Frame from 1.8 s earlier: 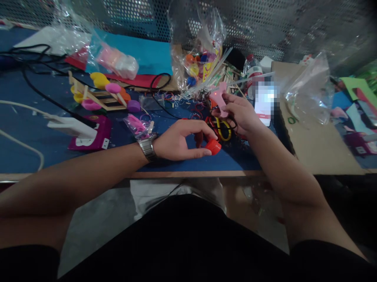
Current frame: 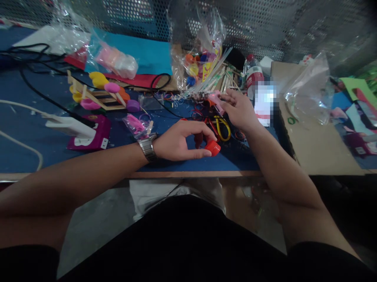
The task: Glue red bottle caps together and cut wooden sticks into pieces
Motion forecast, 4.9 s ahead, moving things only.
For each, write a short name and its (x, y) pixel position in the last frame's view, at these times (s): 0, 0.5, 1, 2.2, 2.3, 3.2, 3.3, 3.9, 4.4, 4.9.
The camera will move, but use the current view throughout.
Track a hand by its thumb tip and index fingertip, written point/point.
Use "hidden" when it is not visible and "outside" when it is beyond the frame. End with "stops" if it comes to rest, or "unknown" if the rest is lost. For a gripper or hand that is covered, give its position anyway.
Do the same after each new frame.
red bottle cap: (213, 147) (207, 122) (206, 120) (202, 117) (202, 114) (204, 119) (204, 118) (204, 118) (203, 116) (205, 119)
red bottle cap: hidden hidden hidden (219, 115) (221, 115) (219, 123) (219, 123) (225, 116) (224, 120) (227, 117)
left hand: (212, 159)/(215, 145) (210, 127)/(206, 119) (210, 129)/(201, 116) (207, 123)/(204, 107) (208, 126)/(204, 109) (210, 126)/(209, 116) (211, 124)/(209, 116) (208, 123)/(209, 112) (208, 126)/(204, 111) (211, 131)/(206, 116)
right hand: (213, 101)/(216, 96) (214, 114)/(207, 106) (200, 130)/(200, 116) (214, 119)/(212, 110) (214, 118)/(212, 115) (200, 131)/(206, 127) (201, 131)/(207, 127) (213, 116)/(213, 117) (208, 121)/(209, 121) (210, 115)/(213, 120)

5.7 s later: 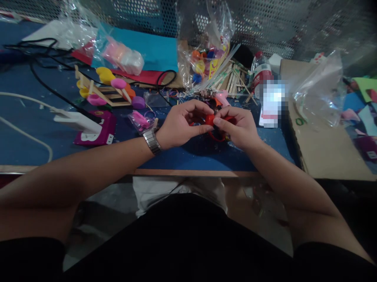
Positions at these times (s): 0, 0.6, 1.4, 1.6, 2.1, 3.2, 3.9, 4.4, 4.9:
red bottle cap: (210, 120) (212, 122) (211, 122) (211, 118) (211, 120) (201, 103) (203, 108) (207, 109) (207, 110)
red bottle cap: (230, 120) (232, 121) (233, 118) (233, 121) (235, 122) (226, 109) (227, 115) stops
left hand: (216, 132)/(212, 116) (217, 134)/(216, 117) (216, 134)/(213, 117) (215, 128)/(214, 115) (216, 126)/(214, 117) (208, 111)/(200, 99) (208, 109)/(205, 99) (210, 110)/(209, 103) (212, 116)/(208, 105)
right hand: (211, 120)/(214, 123) (228, 105)/(228, 118) (218, 116)/(220, 118) (214, 123)/(216, 114) (213, 121)/(214, 120) (200, 112)/(205, 111) (208, 115)/(209, 111) (210, 113)/(212, 116) (208, 115)/(210, 115)

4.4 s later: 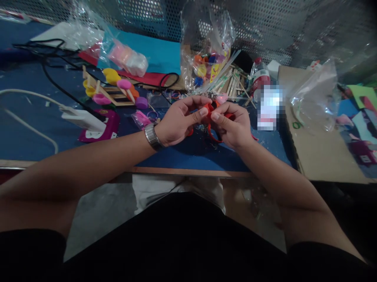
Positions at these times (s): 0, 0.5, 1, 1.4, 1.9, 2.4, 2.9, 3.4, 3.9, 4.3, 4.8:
left hand: (211, 112)/(209, 104) (213, 117)/(209, 107) (214, 112)/(210, 107) (212, 117)/(207, 107) (215, 114)/(210, 111) (215, 110)/(210, 112) (206, 102)/(210, 108) (207, 104)/(209, 111) (210, 108)/(214, 113) (205, 102)/(212, 110) (217, 112)/(209, 116)
right hand: (211, 114)/(212, 117) (209, 115)/(210, 116) (218, 107)/(218, 114) (208, 118)/(209, 117) (208, 117)/(209, 116) (209, 114)/(212, 115) (219, 104)/(218, 108) (208, 117)/(208, 111) (220, 108)/(218, 109) (215, 111)/(214, 112) (206, 122)/(207, 116)

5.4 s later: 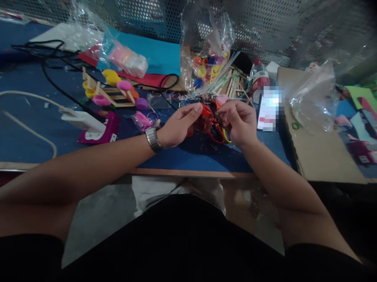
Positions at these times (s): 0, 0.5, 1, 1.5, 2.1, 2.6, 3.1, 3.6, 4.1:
red bottle cap: (206, 111) (207, 114) (208, 114) (208, 115) (207, 112) (206, 112) (206, 110) (205, 114) (205, 120)
left hand: (205, 102)/(209, 118) (217, 114)/(214, 116) (215, 110)/(214, 116) (212, 107)/(212, 117) (211, 105)/(210, 121) (203, 96)/(210, 119) (213, 112)/(212, 111) (213, 112)/(204, 121) (219, 126)/(202, 127)
right hand: (226, 107)/(217, 114) (206, 128)/(210, 122) (212, 118)/(213, 119) (212, 119)/(209, 115) (213, 118)/(214, 117) (212, 116)/(210, 111) (208, 121)/(214, 113) (211, 120)/(211, 117) (214, 126)/(210, 124)

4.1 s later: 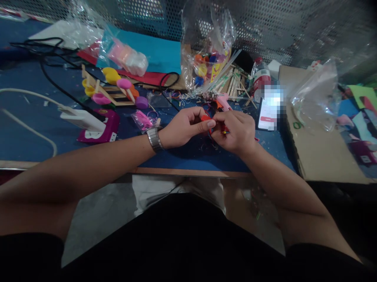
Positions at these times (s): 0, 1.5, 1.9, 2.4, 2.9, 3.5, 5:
left hand: (220, 125)/(203, 126) (214, 113)/(205, 131) (213, 111)/(204, 129) (216, 113)/(204, 128) (216, 115)/(204, 130) stops
right hand: (215, 125)/(210, 123) (207, 127)/(210, 128) (211, 121)/(213, 122) (207, 125)/(212, 125) (211, 120)/(214, 121) (211, 122)/(209, 113) (216, 119)/(213, 119)

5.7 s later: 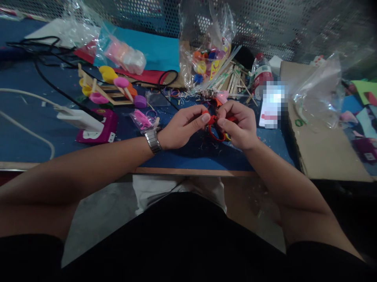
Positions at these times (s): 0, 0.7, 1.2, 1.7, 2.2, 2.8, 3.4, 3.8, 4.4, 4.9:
red bottle cap: (232, 119) (230, 121) (232, 119) (227, 123) (228, 123) (228, 122) (227, 126) (230, 124) stops
left hand: (218, 115)/(205, 126) (219, 119)/(205, 127) (214, 114)/(205, 127) (220, 127)/(207, 125) (211, 113)/(208, 124) (210, 114)/(210, 123) (212, 109)/(200, 126) (206, 107)/(206, 122) (214, 114)/(212, 115) (215, 126)/(210, 113)
right hand: (214, 122)/(217, 122) (214, 121)/(219, 126) (214, 118)/(216, 121) (210, 126)/(217, 128) (222, 110)/(218, 117) (202, 128)/(204, 109) (200, 133)/(203, 114) (202, 129)/(206, 107) (209, 128)/(210, 110) (214, 122)/(212, 122)

